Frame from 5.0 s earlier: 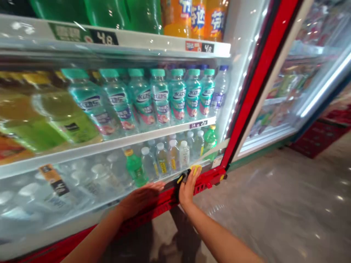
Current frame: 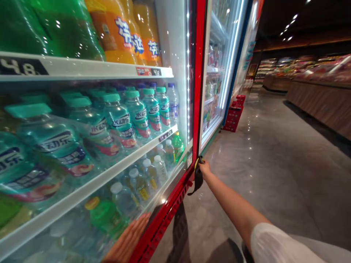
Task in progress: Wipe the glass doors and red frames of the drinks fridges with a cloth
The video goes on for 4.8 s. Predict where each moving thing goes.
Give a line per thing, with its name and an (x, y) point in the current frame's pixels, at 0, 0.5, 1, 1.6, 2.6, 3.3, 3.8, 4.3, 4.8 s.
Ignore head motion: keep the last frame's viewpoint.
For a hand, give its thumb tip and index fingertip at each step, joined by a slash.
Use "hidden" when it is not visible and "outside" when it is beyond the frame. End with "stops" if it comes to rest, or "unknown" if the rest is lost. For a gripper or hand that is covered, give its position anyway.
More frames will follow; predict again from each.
yellow and gray cleaning cloth: hidden (193, 162) (193, 162) (193, 158) (195, 160) (194, 156) (189, 146) (190, 148) (191, 145)

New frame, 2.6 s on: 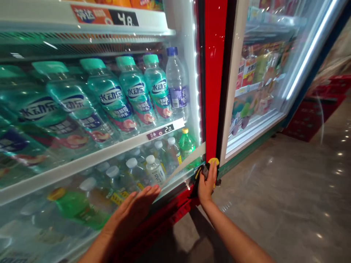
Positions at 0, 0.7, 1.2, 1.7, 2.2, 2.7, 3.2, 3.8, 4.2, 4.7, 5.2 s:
yellow and gray cleaning cloth: (207, 171) (207, 166) (201, 149) (201, 153) (202, 150) (190, 160) (180, 173) (160, 189) (88, 243) outside outside
left hand: (143, 206)/(157, 192) (149, 205)/(159, 191) (154, 207)/(158, 193) (139, 220)/(144, 206) (133, 225)/(138, 210) (133, 222)/(136, 210) (127, 228)/(131, 217) (90, 257)/(97, 239) outside outside outside
right hand: (202, 172)/(210, 161) (202, 169)/(211, 158) (199, 148)/(212, 139) (201, 151)/(210, 142) (199, 154)/(210, 141) (186, 170)/(188, 154) (182, 185)/(169, 173) (153, 206)/(134, 211) (83, 262)/outside outside outside

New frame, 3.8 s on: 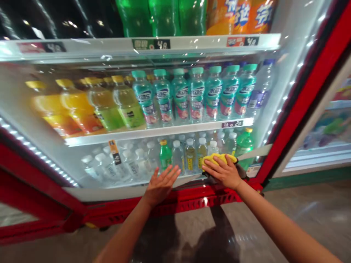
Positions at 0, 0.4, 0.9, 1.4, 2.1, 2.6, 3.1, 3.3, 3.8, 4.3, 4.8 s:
yellow and gray cleaning cloth: (219, 162) (181, 169) (160, 180) (143, 175) (99, 180) (88, 191) (72, 194) (58, 182) (63, 196) (34, 177) (22, 159)
left hand: (171, 181)/(180, 171) (126, 198)/(137, 180) (125, 196)/(126, 182) (105, 200)/(95, 188) (96, 204)/(71, 194) (80, 215)/(61, 204) (66, 220)/(44, 210) (59, 222)/(36, 213) (54, 225)/(33, 215) (48, 225)/(29, 212) (49, 219)/(29, 206)
right hand: (210, 172)/(199, 168) (175, 178)/(161, 179) (159, 188)/(137, 190) (138, 184)/(118, 183) (95, 194)/(76, 190) (84, 203)/(65, 204) (70, 208)/(44, 214) (56, 201)/(31, 205) (59, 211)/(48, 213) (34, 200)/(16, 201) (26, 183)/outside

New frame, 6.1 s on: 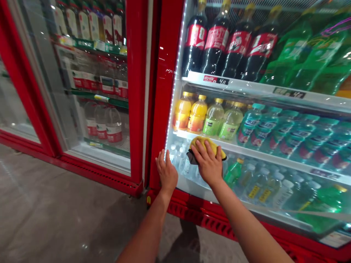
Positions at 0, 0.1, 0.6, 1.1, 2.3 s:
yellow and gray cleaning cloth: (206, 149) (216, 156) (235, 172) (250, 176) (312, 186)
left hand: (169, 164)/(168, 151) (174, 163)/(173, 150) (197, 163)/(198, 150) (220, 170)/(228, 160) (251, 178)/(267, 169)
right hand: (199, 161)/(192, 150) (207, 166)/(202, 154) (227, 177)/(220, 166) (247, 183)/(238, 171) (296, 194)/(299, 175)

